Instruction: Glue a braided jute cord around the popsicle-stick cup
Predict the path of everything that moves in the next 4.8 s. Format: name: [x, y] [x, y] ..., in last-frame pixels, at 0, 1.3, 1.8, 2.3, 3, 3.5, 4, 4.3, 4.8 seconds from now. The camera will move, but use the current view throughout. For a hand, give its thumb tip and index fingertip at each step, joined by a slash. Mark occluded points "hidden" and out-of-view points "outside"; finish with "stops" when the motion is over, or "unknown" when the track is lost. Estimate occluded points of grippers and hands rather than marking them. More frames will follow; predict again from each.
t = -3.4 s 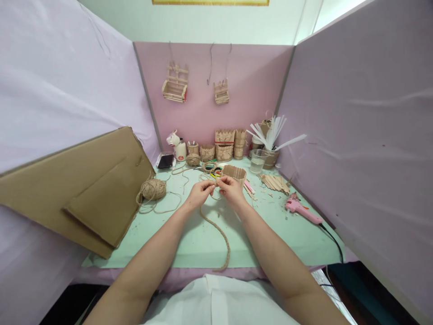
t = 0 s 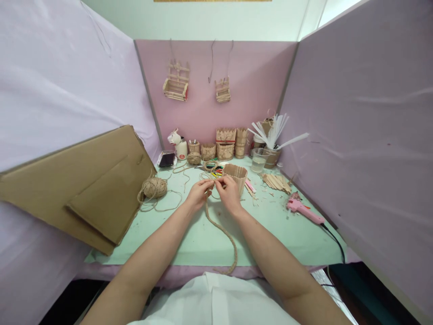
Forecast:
braided jute cord: [219, 227] [218, 223] [216, 223] [217, 225] [231, 219] [230, 175] [238, 161] [238, 168] [245, 183]
left hand: [215, 181]/[213, 182] [213, 186]/[215, 190] [214, 187]/[216, 191] [216, 183]/[218, 185] [200, 172]/[201, 171] [195, 167]/[196, 164] [206, 157]/[206, 154] [205, 164]/[206, 161] [215, 182]/[216, 177]
right hand: [217, 181]/[215, 184] [221, 179]/[221, 183] [224, 176]/[226, 181] [222, 174]/[222, 177] [211, 191]/[210, 188] [256, 180]/[256, 185] [264, 164]/[265, 166] [263, 175]/[263, 178] [243, 188]/[247, 190]

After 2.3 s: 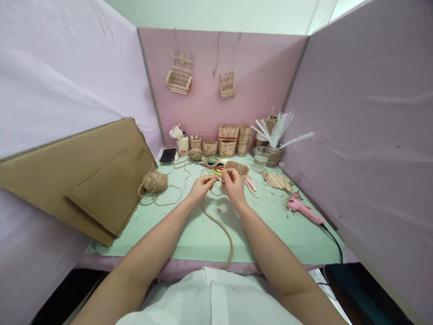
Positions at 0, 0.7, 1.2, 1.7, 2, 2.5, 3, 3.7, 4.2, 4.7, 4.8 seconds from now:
braided jute cord: [216, 221] [231, 215] [232, 172] [240, 158] [239, 165] [246, 181] [236, 182] stops
left hand: [218, 179]/[219, 181] [202, 167]/[203, 167] [197, 163]/[198, 159] [208, 153]/[208, 150] [207, 160]/[208, 157] [216, 178]/[217, 174] [225, 180]/[223, 180] [227, 182]/[225, 182] [227, 182]/[225, 181] stops
right hand: [224, 170]/[223, 174] [212, 187]/[211, 184] [259, 178]/[258, 183] [266, 162]/[267, 165] [264, 173]/[264, 177] [244, 186]/[249, 188] [241, 185]/[242, 185] [239, 185]/[242, 184] [239, 185]/[242, 186] stops

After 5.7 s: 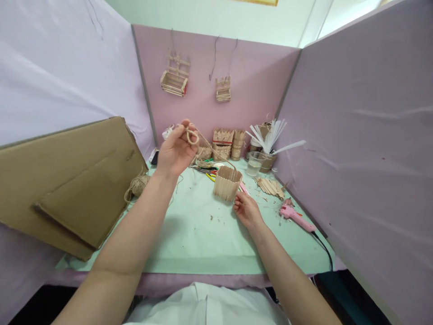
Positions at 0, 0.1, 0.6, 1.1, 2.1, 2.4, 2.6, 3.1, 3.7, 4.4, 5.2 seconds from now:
braided jute cord: [215, 152] [205, 154] [188, 179] [177, 219] [180, 235] [177, 237] [177, 238] [178, 234] [184, 224] [192, 212] [195, 217]
scissors with yellow and red handles: [210, 173] [210, 173] [210, 173] [210, 173] [210, 173] [210, 173] [210, 173] [210, 173] [210, 173] [209, 173] [227, 147]
left hand: [183, 125]/[187, 123] [167, 126]/[172, 123] [151, 151]/[153, 153] [164, 172]/[163, 173] [201, 212]/[203, 213] [199, 199]/[201, 208] [200, 197]/[200, 208] [199, 194]/[199, 196] [188, 184]/[189, 185] [185, 179]/[186, 182] [186, 181]/[187, 183]
right hand: [235, 192]/[239, 195] [236, 191]/[239, 195] [235, 191]/[238, 196] [227, 164]/[230, 167] [201, 194]/[196, 189] [198, 197]/[192, 195] [198, 197]/[195, 198] [199, 196]/[201, 202] [193, 213]/[201, 217] [217, 178]/[218, 174] [216, 152]/[222, 160]

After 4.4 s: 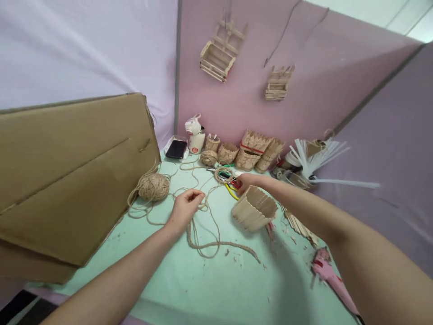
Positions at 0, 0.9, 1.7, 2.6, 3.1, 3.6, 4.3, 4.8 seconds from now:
braided jute cord: [206, 245] [209, 252] [236, 258] [194, 256] [203, 275] [206, 265] [206, 265] [203, 265]
scissors with yellow and red handles: [231, 185] [294, 183] [211, 245] [217, 232] [259, 191] [272, 216] [290, 242] [290, 242]
left hand: [205, 194]/[205, 197] [207, 199]/[207, 201] [207, 208]/[209, 211] [205, 204]/[205, 206] [183, 212]/[182, 213] [226, 231]/[223, 228] [226, 229]/[226, 224] [224, 227]/[224, 226]
right hand: [239, 193]/[242, 189] [270, 185]/[270, 193] [202, 237]/[200, 251] [205, 224]/[210, 238] [256, 197]/[256, 193] [275, 217]/[277, 214] [232, 227]/[229, 227] [230, 229]/[227, 229]

